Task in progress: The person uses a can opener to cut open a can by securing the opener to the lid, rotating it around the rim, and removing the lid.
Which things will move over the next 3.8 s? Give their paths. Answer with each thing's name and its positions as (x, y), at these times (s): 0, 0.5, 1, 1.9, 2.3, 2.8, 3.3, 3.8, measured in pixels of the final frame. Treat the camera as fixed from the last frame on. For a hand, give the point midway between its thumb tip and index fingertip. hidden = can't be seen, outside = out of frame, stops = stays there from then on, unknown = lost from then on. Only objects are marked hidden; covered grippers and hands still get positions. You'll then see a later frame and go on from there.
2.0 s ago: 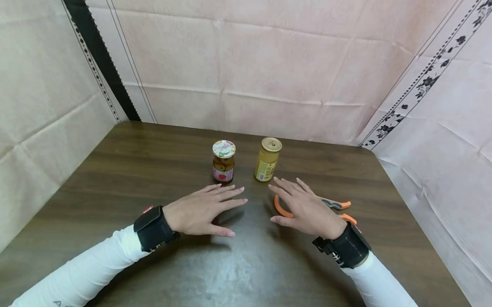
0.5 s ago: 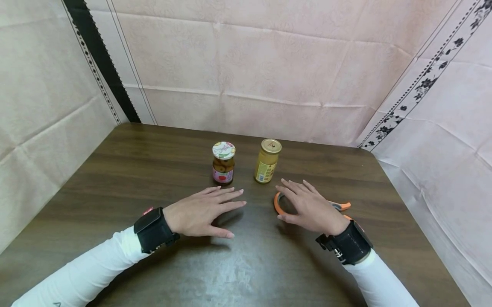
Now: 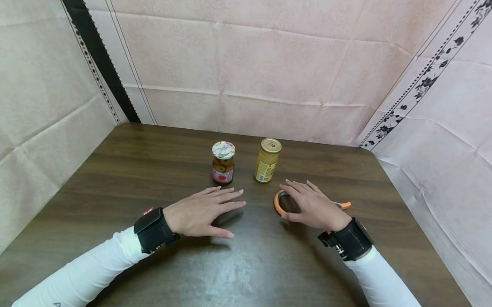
orange and gray jar opener: (283, 202) (283, 202) (283, 202) (308, 206) (308, 206) (308, 205) (306, 204) (302, 201)
right hand: (279, 201) (285, 201) (292, 204) (306, 207) (307, 209) (309, 211) (307, 209) (302, 204)

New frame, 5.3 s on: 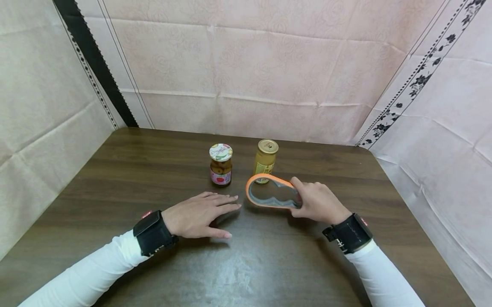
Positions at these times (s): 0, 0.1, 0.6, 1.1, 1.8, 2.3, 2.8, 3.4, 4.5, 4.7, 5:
orange and gray jar opener: (285, 195) (284, 194) (284, 192) (284, 193) (284, 199) (283, 200) (282, 201) (281, 202) stops

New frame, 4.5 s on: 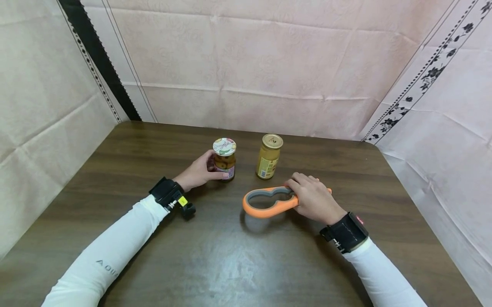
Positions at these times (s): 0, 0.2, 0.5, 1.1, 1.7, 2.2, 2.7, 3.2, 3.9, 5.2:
glass jar with white patterned lid: (224, 160) (224, 160) (224, 160) (224, 160) (224, 162) (225, 166) (227, 171) (227, 174) (230, 179) (239, 192)
left hand: (223, 163) (226, 161) (227, 161) (229, 162) (229, 164) (230, 168) (231, 173) (232, 176) (236, 182) (244, 195)

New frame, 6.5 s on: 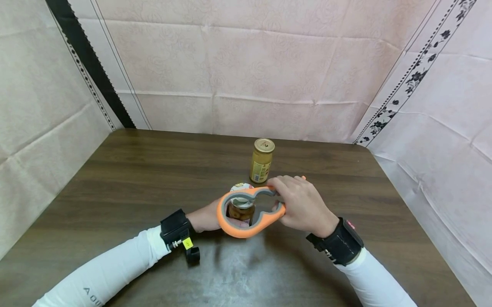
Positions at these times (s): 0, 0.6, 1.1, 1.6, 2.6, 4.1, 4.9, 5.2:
orange and gray jar opener: (265, 206) (262, 203) (259, 201) (255, 199) (251, 198) (247, 197) stops
left hand: (251, 212) (262, 198) (258, 209) stops
right hand: (272, 196) (269, 193) (267, 190) (266, 187) (262, 187) (255, 182) stops

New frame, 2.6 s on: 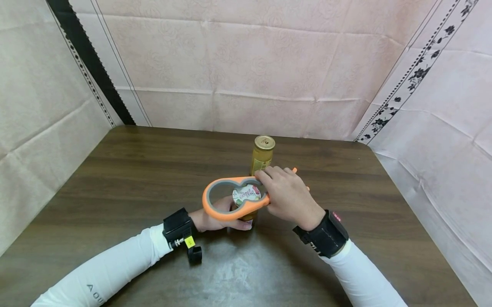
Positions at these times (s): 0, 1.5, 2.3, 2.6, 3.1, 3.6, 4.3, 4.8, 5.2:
right hand: (262, 185) (255, 179) (253, 181) (253, 181) (253, 180) (262, 185) (265, 186) (268, 190) (268, 195)

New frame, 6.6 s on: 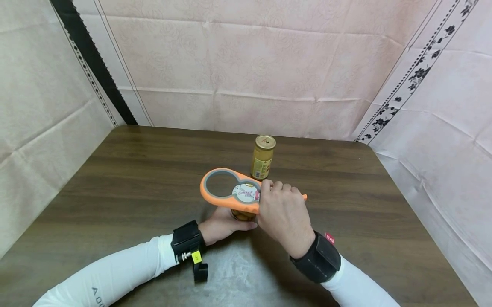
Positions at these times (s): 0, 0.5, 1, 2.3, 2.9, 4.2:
right hand: (268, 198) (268, 198) (269, 196) (269, 195) (268, 192) (266, 186)

